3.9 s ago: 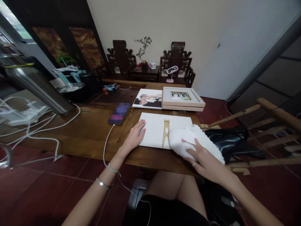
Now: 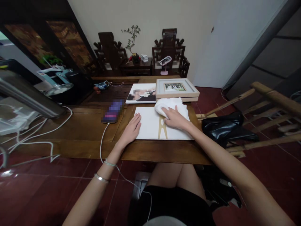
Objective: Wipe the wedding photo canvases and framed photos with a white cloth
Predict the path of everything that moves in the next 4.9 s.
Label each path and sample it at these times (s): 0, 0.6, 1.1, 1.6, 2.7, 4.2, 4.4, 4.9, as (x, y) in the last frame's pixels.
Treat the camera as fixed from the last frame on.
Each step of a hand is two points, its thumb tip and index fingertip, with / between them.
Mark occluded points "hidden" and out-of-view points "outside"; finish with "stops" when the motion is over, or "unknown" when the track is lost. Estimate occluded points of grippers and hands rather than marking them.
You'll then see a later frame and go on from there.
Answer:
white cloth: (171, 109) (172, 136) (164, 109) (167, 131) (164, 121) (144, 105) (153, 105) (187, 115)
right hand: (167, 118)/(161, 112) (173, 158)/(160, 153) (162, 120)/(152, 116) (160, 151)/(153, 148) (160, 133)/(151, 130) (139, 109)/(134, 108) (148, 108)/(144, 108) (189, 123)/(182, 122)

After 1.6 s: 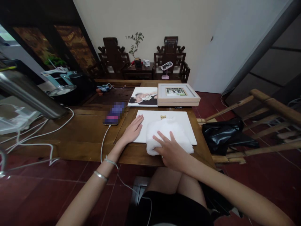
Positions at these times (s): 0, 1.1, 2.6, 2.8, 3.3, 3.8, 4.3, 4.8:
white cloth: (168, 135) (166, 125) (146, 109) (154, 109) (188, 119) (186, 126) (182, 111) (193, 144)
right hand: (161, 155)/(153, 151) (161, 137)/(152, 134) (140, 112)/(136, 111) (150, 111)/(146, 111) (190, 128)/(183, 127) (188, 139)/(182, 137) (177, 116)/(176, 117) (198, 163)/(190, 163)

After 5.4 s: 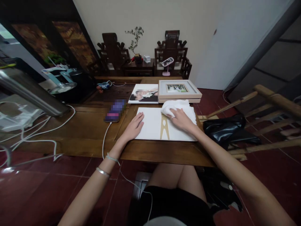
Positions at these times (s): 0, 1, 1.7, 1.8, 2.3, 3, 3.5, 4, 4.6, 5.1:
white cloth: (178, 110) (170, 110) (167, 123) (166, 115) (165, 124) (157, 114) (167, 133) (152, 124) (162, 115) (149, 106)
left hand: (144, 122)/(145, 115) (143, 122)/(145, 115) (143, 122)/(145, 114) (143, 122)/(146, 114) (143, 122)/(146, 115) (142, 122)/(145, 114) (143, 122)/(145, 115) (137, 115)/(141, 111) (144, 119)/(146, 115) (144, 121)/(146, 116)
right hand: (170, 114)/(167, 114) (162, 116)/(159, 116) (166, 136)/(157, 132) (162, 126)/(155, 122) (161, 135)/(152, 131) (151, 123)/(145, 121) (159, 148)/(152, 145) (143, 137)/(139, 135) (155, 123)/(151, 121) (141, 109)/(141, 109)

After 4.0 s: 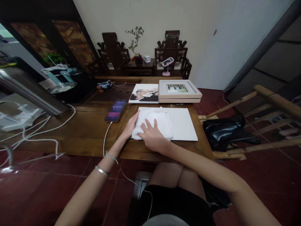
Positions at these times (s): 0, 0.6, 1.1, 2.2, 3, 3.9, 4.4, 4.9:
white cloth: (152, 124) (162, 115) (150, 106) (189, 121) (193, 131) (185, 108) (195, 142) (181, 107)
left hand: (137, 114)/(141, 111) (144, 119)/(146, 114) (145, 121)/(146, 116) stops
right hand: (144, 136)/(139, 135) (155, 123)/(152, 121) (141, 109)/(141, 109) (192, 129)/(185, 128) (194, 145)/(185, 143) (181, 114)/(177, 114) (202, 160)/(189, 159) (175, 107)/(173, 104)

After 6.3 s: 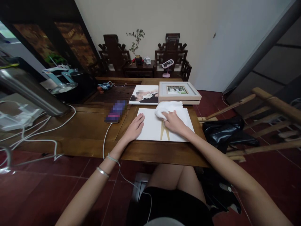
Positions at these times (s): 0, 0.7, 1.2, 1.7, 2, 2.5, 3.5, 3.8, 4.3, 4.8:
white cloth: (171, 111) (188, 118) (165, 107) (182, 110) (179, 110) (162, 113) (160, 112) (163, 135) (161, 111) (157, 132)
left hand: (144, 123)/(146, 116) (144, 123)/(146, 116) (144, 123)/(146, 116) (144, 123)/(146, 116) (144, 123)/(146, 116) (144, 123)/(146, 117) (144, 123)/(147, 117) (144, 123)/(147, 116) (145, 122)/(146, 116) (137, 115)/(142, 113)
right hand: (167, 119)/(161, 118) (186, 125)/(182, 124) (159, 112)/(156, 112) (177, 113)/(175, 115) (174, 110)/(171, 111) (155, 121)/(150, 118) (153, 119)/(149, 119) (153, 149)/(150, 149) (155, 120)/(150, 117) (155, 146)/(149, 146)

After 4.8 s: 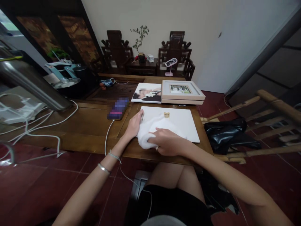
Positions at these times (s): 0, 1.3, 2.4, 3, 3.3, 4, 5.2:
white cloth: (159, 131) (191, 113) (191, 114) (191, 125) (186, 108) (197, 141) (179, 128)
left hand: (139, 114)/(144, 111) (146, 121)/(148, 114) stops
right hand: (157, 145)/(151, 145) (188, 115)/(187, 118) (184, 119)/(184, 122) (188, 131)/(187, 133) (180, 110)/(179, 111) (197, 154)/(193, 157) (178, 139)/(175, 142)

